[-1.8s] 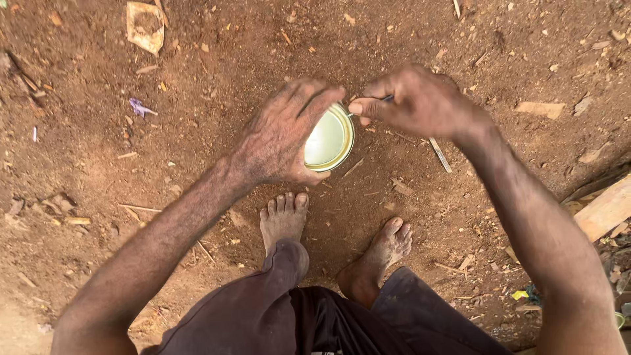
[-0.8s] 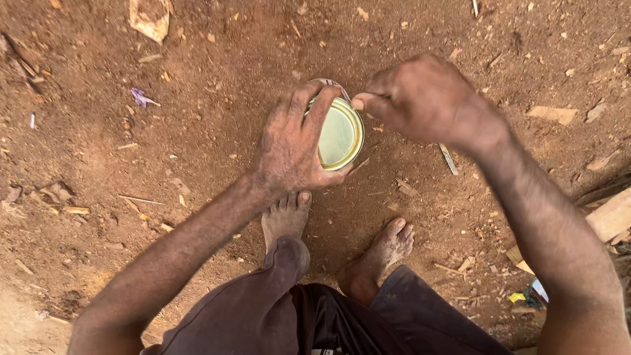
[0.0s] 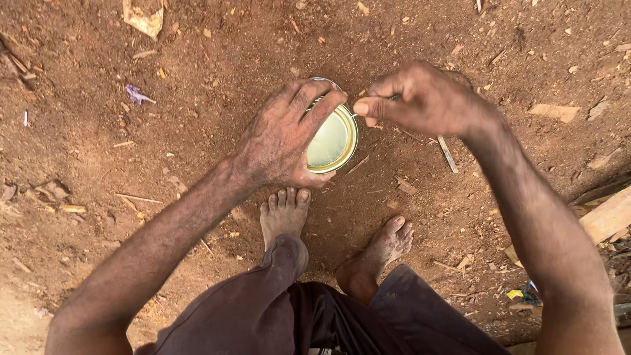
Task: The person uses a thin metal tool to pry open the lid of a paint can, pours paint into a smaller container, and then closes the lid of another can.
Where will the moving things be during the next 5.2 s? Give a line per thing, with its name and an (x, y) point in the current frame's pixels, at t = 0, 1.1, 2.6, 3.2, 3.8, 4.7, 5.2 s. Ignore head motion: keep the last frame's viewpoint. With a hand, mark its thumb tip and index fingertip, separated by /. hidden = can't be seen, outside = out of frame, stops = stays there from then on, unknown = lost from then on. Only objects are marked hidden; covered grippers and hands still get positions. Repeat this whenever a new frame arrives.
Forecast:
blue and white paint can with gold lid: (326, 130) (329, 130) (328, 131) (322, 135) (324, 130) (320, 130) (318, 120)
thin metal prying tool: (374, 107) (362, 104) (361, 103) (365, 110) (362, 107) (364, 152) (358, 150)
left hand: (328, 182)/(338, 98) (339, 172)/(330, 90) (333, 176)/(331, 91) (325, 180)/(337, 101) (339, 169)/(325, 94) (327, 171)/(326, 89) (322, 160)/(334, 75)
right hand: (356, 117)/(362, 130) (364, 105)/(397, 118) (356, 107)/(374, 103) (354, 114)/(371, 129) (348, 108)/(372, 109) (353, 156)/(370, 161) (353, 149)/(381, 154)

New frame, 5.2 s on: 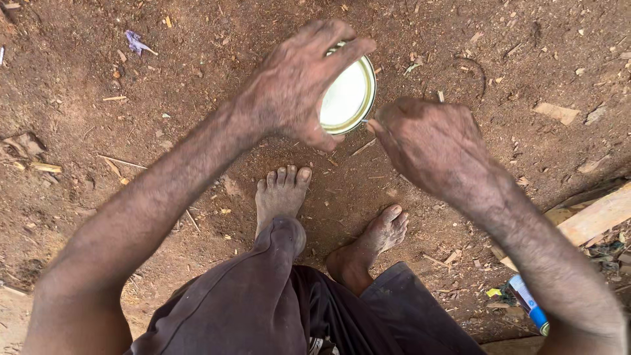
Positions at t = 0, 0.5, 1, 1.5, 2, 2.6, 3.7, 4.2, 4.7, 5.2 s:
blue and white paint can with gold lid: (340, 90) (330, 71) (325, 60) (326, 68) (321, 64) (319, 60) hidden (325, 57) (331, 52) (330, 57)
thin metal prying tool: (379, 126) (385, 93) (382, 76) (389, 70) (384, 60) (380, 51) (368, 48) (374, 70) (382, 82) (387, 76)
left hand: (337, 136)/(366, 40) (332, 111)/(364, 10) (332, 97)/(352, 2) (323, 115)/(365, 16) (318, 106)/(362, 11) (318, 94)/outside unknown
right hand: (375, 124)/(401, 134) (376, 97)/(388, 99) (379, 78)/(382, 80) (397, 73)/(405, 73) (375, 67)/(388, 61) (371, 51)/(378, 58) (369, 54)/(369, 51) (370, 73)/(387, 67) (377, 87)/(389, 81) (380, 77)/(393, 76)

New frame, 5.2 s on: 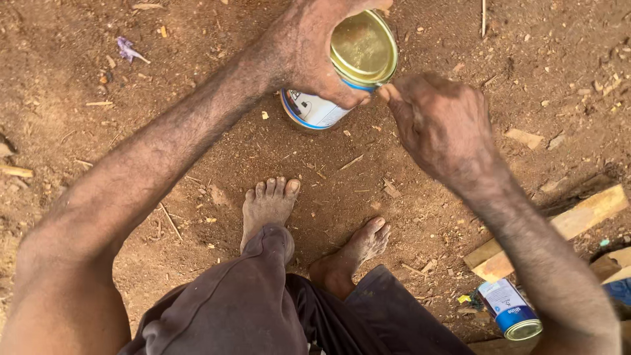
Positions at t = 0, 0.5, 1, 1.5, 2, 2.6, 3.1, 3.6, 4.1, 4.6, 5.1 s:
blue and white paint can with gold lid: (339, 71) (339, 69) (342, 74) (340, 67) (341, 67) (339, 61) (345, 69) (343, 89) (333, 118) (332, 112) (337, 118)
thin metal prying tool: (391, 92) (384, 90) (391, 96) (389, 82) (399, 83) (391, 71) (406, 57) (392, 85) (377, 124) (374, 115) (382, 114)
left hand: (357, 105)/(381, 7) (357, 93)/(372, 10) (357, 107)/(381, 6) (361, 86)/outside (354, 97)/outside (354, 83)/outside (335, 112)/(379, 13) (333, 140)/(365, 44) (321, 160)/(360, 88) (325, 153)/(361, 81) (339, 159)/(361, 84)
right hand: (386, 92)/(396, 92) (383, 91)/(384, 87) (392, 91)/(395, 92) (385, 88)/(389, 81) (401, 77)/(404, 78) (393, 71)/(393, 70) (402, 59)/(409, 60) (387, 86)/(411, 96) (371, 124)/(374, 138) (368, 111)/(383, 135) (374, 114)/(375, 123)

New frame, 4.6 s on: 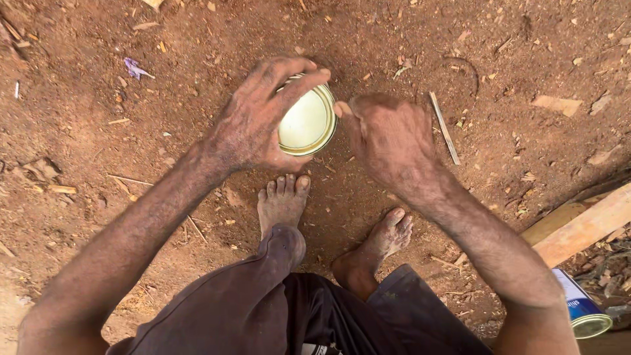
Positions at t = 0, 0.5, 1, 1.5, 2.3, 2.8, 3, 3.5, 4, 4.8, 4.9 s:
thin metal prying tool: (350, 113) (359, 111) (350, 100) (355, 98) (355, 93) (358, 118) (361, 124) (362, 119) (334, 156) (348, 146) (348, 144)
left hand: (306, 157)/(324, 81) (321, 162)/(325, 85) (316, 157)/(322, 77) (323, 163)/(325, 84) (323, 169)/(321, 82) (322, 168)/(322, 80) (324, 165)/(325, 82) (321, 162)/(322, 81) (323, 156)/(320, 71) (317, 153)/(320, 72) (317, 153)/(320, 73)
right hand: (341, 110)/(363, 132) (348, 113)/(355, 120) (343, 94)/(368, 111) (344, 101)/(355, 113) (345, 93)/(361, 105) (347, 117)/(370, 126) (352, 124)/(376, 132) (354, 120)/(363, 137) (343, 153)/(340, 147) (343, 143)/(361, 144) (344, 142)/(366, 150)

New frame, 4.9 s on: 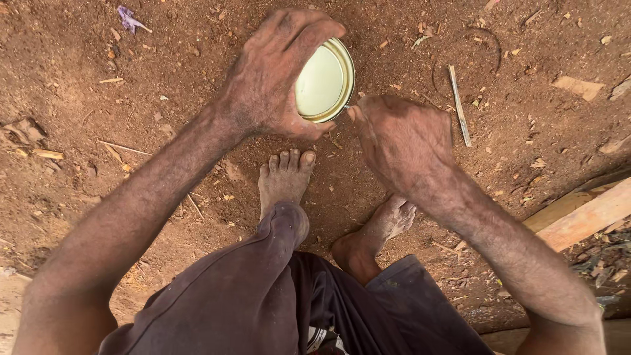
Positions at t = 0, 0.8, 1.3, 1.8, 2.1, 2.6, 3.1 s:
thin metal prying tool: (359, 115) (361, 119) (358, 120) (359, 116) (361, 116) (361, 109) (370, 102)
right hand: (355, 112)/(377, 123) (356, 113)/(357, 126) (357, 113)/(351, 129) (358, 111)/(360, 125) (360, 112)/(355, 130) (362, 104)/(361, 115) (363, 98)/(359, 108)

